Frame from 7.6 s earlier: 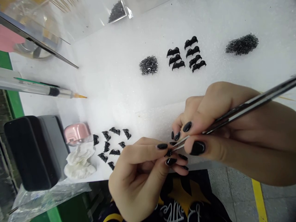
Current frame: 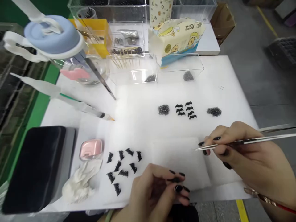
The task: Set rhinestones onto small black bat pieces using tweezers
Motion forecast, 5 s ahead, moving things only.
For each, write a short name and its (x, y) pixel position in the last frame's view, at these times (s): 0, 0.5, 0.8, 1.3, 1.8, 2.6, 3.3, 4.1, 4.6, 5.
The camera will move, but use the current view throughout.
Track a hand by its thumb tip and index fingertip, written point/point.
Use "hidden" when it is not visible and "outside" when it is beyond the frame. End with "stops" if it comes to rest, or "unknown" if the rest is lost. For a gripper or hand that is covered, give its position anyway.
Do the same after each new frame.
metal tweezers with yellow end: (250, 141) (222, 147) (228, 154) (230, 167) (229, 171) (226, 172) (227, 174) (227, 178) stops
small black bat piece: (175, 181) (172, 175) (173, 176) (172, 178) stops
left hand: (175, 178)/(172, 179) (172, 176)/(170, 170) (173, 177)/(171, 169) (175, 177)/(169, 168) (175, 178)/(171, 171) (177, 179)/(172, 176) (174, 181)/(176, 178) (173, 180)/(174, 176) stops
right hand: (208, 143)/(217, 146) (195, 166)/(199, 166) (189, 166)/(195, 170) (191, 177)/(198, 184) (190, 181)/(197, 185) (190, 184)/(198, 186) (190, 183)/(192, 188) (186, 185)/(188, 197) (187, 187)/(190, 200) (187, 185)/(188, 195)

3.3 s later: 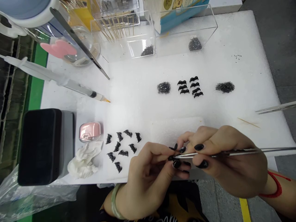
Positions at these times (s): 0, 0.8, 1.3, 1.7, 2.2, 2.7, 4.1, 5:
metal tweezers with yellow end: (240, 152) (239, 158) (238, 159) (237, 158) (236, 156) (239, 154) (240, 150) (235, 150)
right hand: (192, 163)/(195, 168) (188, 164)/(190, 176) (189, 166)/(192, 179) (189, 164)/(190, 174) (192, 164)/(203, 166) (196, 165)/(205, 168) (193, 165)/(212, 168) (197, 162)/(210, 167)

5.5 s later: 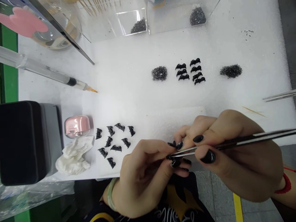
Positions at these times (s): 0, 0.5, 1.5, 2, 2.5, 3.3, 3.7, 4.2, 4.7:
metal tweezers with yellow end: (245, 141) (244, 139) (236, 133) (238, 132) (222, 110) (207, 90) (204, 87) (214, 83) (210, 78)
small black bat piece: (170, 157) (170, 156) (171, 155) (173, 157) (183, 184) (193, 87) (193, 85) (193, 83) (196, 80)
left hand: (169, 160)/(174, 150) (170, 161)/(176, 152) (170, 155)/(170, 146) (173, 160)/(173, 148) (175, 189)/(187, 172) (164, 175)/(175, 164) (167, 176)/(185, 167) (167, 180)/(186, 171) (173, 183)/(188, 172)
right hand: (191, 152)/(204, 158) (189, 151)/(206, 159) (183, 141)/(201, 151) (188, 147)/(208, 159) unknown

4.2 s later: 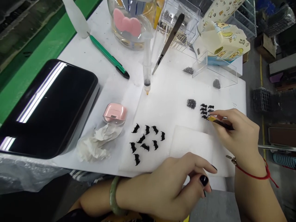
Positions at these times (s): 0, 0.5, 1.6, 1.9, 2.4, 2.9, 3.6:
metal tweezers with yellow end: (222, 124) (217, 119) (129, 135) (130, 135) (132, 135) (193, 138) (249, 162)
small black bat piece: (136, 128) (136, 128) hidden hidden hidden (170, 138) (215, 163)
left hand: (199, 181)/(218, 175) (201, 185)/(217, 176) (204, 186)/(218, 192) (207, 187)/(218, 190) (205, 186)/(217, 190) (204, 186)/(217, 186) (205, 180)/(209, 169)
right hand: (215, 118)/(210, 115) (210, 118)/(208, 116) (148, 120)/(139, 124) (146, 121)/(139, 125) (155, 123)/(143, 127) (189, 134)/(181, 132) (224, 152)/(210, 161)

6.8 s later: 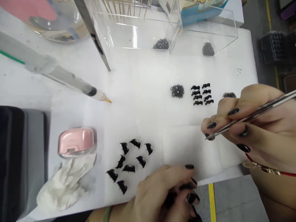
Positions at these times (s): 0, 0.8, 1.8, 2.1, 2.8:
metal tweezers with yellow end: (254, 113) (265, 121) (251, 118) (250, 119) (259, 137)
right hand: (222, 130)/(233, 120) (206, 149)/(217, 149) (197, 145)/(203, 142) (197, 145)/(203, 144) (204, 165)/(221, 168)

